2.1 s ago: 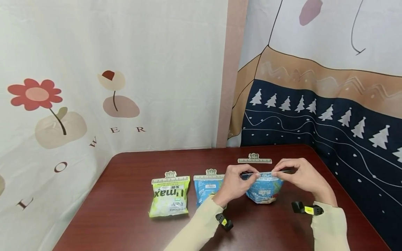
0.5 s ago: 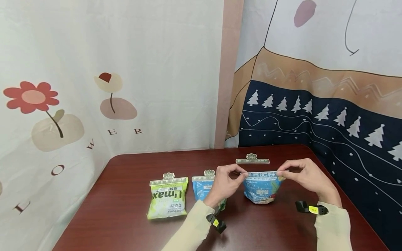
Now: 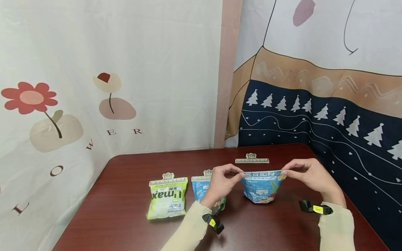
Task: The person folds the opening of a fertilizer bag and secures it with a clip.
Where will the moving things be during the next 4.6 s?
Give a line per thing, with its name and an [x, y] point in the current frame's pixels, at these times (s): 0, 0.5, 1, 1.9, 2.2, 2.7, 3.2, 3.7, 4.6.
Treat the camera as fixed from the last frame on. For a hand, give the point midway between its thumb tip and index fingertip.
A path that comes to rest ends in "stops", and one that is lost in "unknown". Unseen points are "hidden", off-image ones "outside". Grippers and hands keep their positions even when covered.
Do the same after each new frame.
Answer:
right hand: [277, 172] [278, 172] [278, 163] [263, 156] [260, 156] [252, 157] stops

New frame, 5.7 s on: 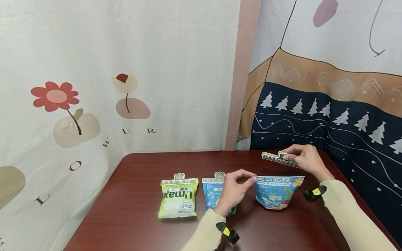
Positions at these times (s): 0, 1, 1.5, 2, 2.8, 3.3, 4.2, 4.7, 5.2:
long white crown-handled bag clip: [280, 159] [292, 159] [291, 164] [286, 170] [281, 176] stops
right hand: [279, 155] [293, 154] [292, 159] [286, 166] [278, 173] [274, 174] [271, 175] [278, 173] [292, 180]

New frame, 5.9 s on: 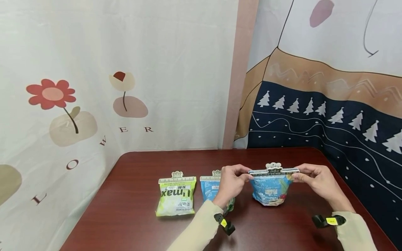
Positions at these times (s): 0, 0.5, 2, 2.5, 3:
blue fertilizer bag: [271, 188] [273, 190] [266, 196] stops
long white crown-handled bag clip: [274, 171] [273, 168] [264, 176] stops
left hand: [248, 174] [248, 171] [241, 179] [240, 178] [239, 174]
right hand: [287, 174] [286, 170] [275, 181] [275, 183] [273, 175]

